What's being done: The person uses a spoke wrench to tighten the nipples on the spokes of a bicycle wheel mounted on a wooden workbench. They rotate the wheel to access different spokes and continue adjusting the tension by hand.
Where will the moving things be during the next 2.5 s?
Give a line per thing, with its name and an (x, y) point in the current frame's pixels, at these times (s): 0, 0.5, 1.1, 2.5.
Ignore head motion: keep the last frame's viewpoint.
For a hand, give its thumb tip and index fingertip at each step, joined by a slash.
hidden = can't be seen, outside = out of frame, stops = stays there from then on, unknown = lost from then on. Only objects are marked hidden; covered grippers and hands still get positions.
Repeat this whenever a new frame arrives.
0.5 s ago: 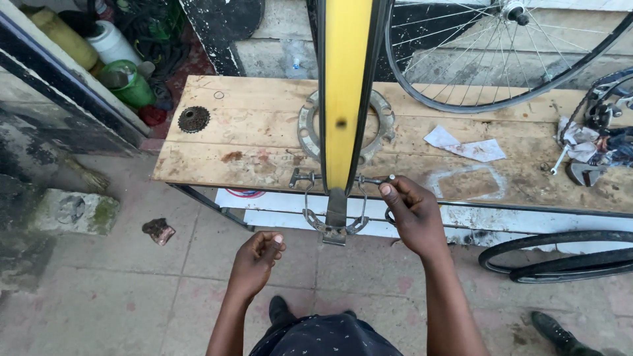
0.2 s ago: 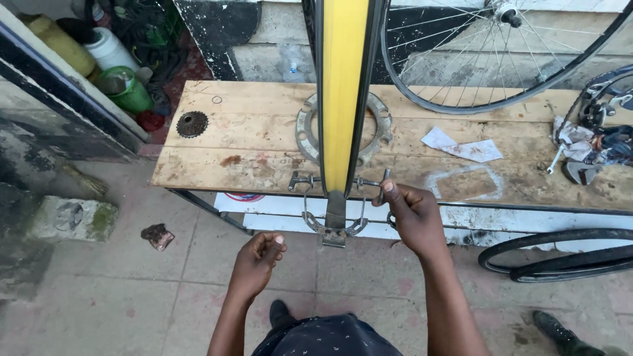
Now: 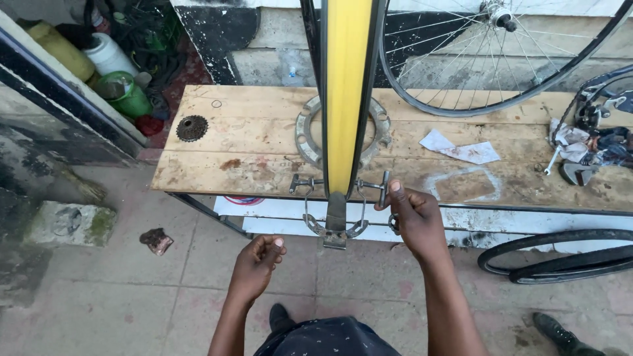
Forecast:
small metal spoke wrench: (394, 223) (397, 235) hidden (418, 228)
left hand: (279, 241)/(284, 241) (274, 238)/(279, 238) (274, 237)/(278, 234) (276, 159)/(287, 140)
right hand: (395, 184)/(390, 218) (396, 201)/(384, 213) (384, 213)/(394, 180) (406, 205)/(403, 185)

